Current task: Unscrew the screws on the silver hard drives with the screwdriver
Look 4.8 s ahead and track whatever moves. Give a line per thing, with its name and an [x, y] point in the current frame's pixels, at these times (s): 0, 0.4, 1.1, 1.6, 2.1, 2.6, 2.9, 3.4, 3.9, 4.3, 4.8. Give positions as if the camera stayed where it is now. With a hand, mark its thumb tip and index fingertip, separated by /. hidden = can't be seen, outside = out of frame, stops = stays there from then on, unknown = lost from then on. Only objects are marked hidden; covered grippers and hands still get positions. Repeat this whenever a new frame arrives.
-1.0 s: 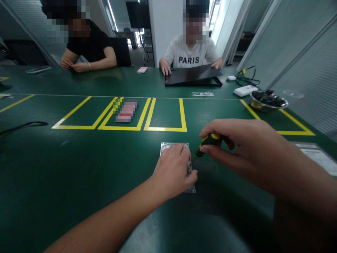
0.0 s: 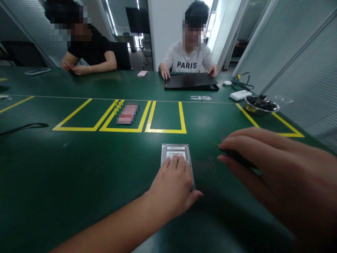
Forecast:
black and yellow screwdriver: hidden [214, 150] [211, 146] [214, 150] [218, 153] [219, 154] [220, 154] [217, 152] stops
left hand: [201, 195]/[188, 164] [197, 191]/[188, 162] [201, 188]/[192, 160] [199, 188]/[192, 162] [194, 193]/[192, 165] [186, 192]/[192, 164] [189, 192]/[192, 165] [185, 193]/[191, 165] stops
right hand: [223, 164]/[216, 156] [223, 166]/[213, 164] [210, 166]/[207, 157] [209, 166]/[206, 154] [215, 165]/[207, 155] [215, 165]/[208, 155] [215, 166]/[208, 156] [215, 167]/[209, 155] [273, 150]/[269, 151] [278, 148]/[275, 150] [281, 149]/[273, 148]

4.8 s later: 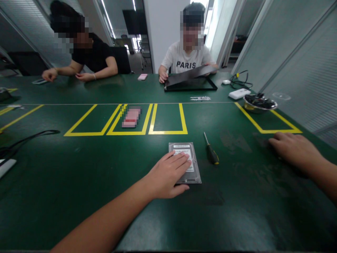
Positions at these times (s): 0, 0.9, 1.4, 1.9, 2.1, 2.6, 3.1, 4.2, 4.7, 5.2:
left hand: [188, 188]/[193, 163] [188, 188]/[193, 162] [187, 189]/[193, 163] [187, 188]/[193, 162] [187, 188]/[193, 163] [187, 187]/[193, 163] [187, 187]/[193, 164] [187, 180]/[191, 177] [175, 168]/[179, 166] [169, 156]/[172, 154]
right hand: [277, 146]/[270, 145] [276, 144]/[276, 147] [277, 147]/[275, 146] [277, 150]/[275, 146] [278, 148]/[275, 148] [266, 143]/[265, 144] [194, 161]/[195, 168] [189, 174]/[189, 180] [189, 188]/[181, 167] [181, 184]/[178, 172]

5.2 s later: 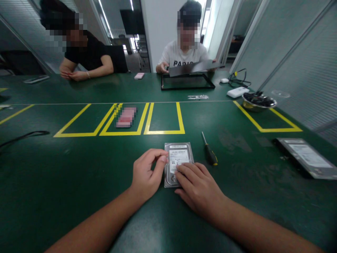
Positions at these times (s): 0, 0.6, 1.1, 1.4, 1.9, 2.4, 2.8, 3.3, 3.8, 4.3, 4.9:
left hand: [163, 158]/[167, 155] [164, 160]/[164, 158] [171, 164]/[171, 167] [164, 170]/[166, 172] [164, 175]/[167, 177] [164, 178]/[167, 179] [165, 180]/[167, 182] [166, 181]/[169, 183] [164, 181]/[167, 182] [166, 180]/[168, 181] [166, 179]/[167, 179]
right hand: [177, 188]/[174, 175] [177, 185]/[174, 174] [177, 186]/[174, 174] [178, 185]/[174, 174] [178, 180]/[174, 169] [179, 180]/[175, 170] [179, 180]/[175, 170] [179, 179]/[175, 169] stops

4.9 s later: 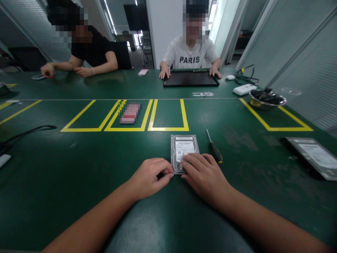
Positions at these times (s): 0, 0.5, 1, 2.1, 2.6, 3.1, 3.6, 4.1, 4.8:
black and yellow screwdriver: [214, 149] [212, 144] [212, 143] [178, 148] [176, 150] [175, 155] [174, 158] [170, 163] [169, 164]
right hand: [184, 173]/[180, 164] [212, 152]/[216, 147] [216, 149]/[216, 146] [174, 148]/[171, 142] [172, 150]/[169, 145] [183, 161]/[170, 148] [182, 157]/[172, 150] [176, 162]/[170, 159] [174, 162]/[169, 161]

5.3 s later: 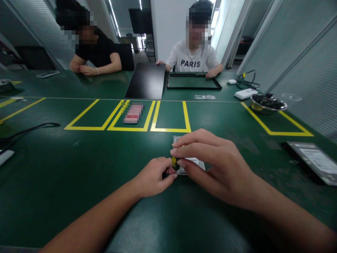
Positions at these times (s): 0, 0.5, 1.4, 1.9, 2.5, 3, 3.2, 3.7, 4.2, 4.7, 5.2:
left hand: [174, 176]/[173, 174] [175, 175]/[173, 174] [175, 175]/[176, 171] [176, 176]/[177, 172] [176, 175]/[178, 167] [175, 175]/[179, 167] [175, 175]/[178, 170] [174, 175]/[178, 168] [174, 175]/[176, 171] [174, 175]/[177, 171] [174, 175]/[175, 173]
right hand: [183, 164]/[173, 158] [185, 163]/[178, 160] [185, 165]/[178, 166] [185, 168]/[175, 159] [186, 165]/[179, 162] [186, 166]/[178, 163] [187, 166]/[178, 161] [183, 165]/[177, 160] [183, 167]/[175, 161] [183, 166]/[177, 158] [184, 164]/[182, 159]

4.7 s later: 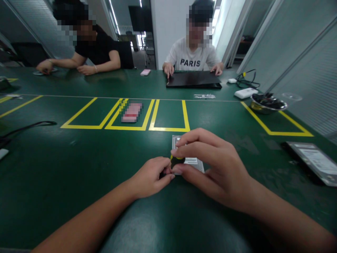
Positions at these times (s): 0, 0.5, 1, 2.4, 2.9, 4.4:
right hand: [180, 166]/[174, 158] [181, 165]/[179, 159] [185, 163]/[172, 155] [182, 166]/[170, 158] [183, 164]/[173, 159] [185, 162]/[174, 159]

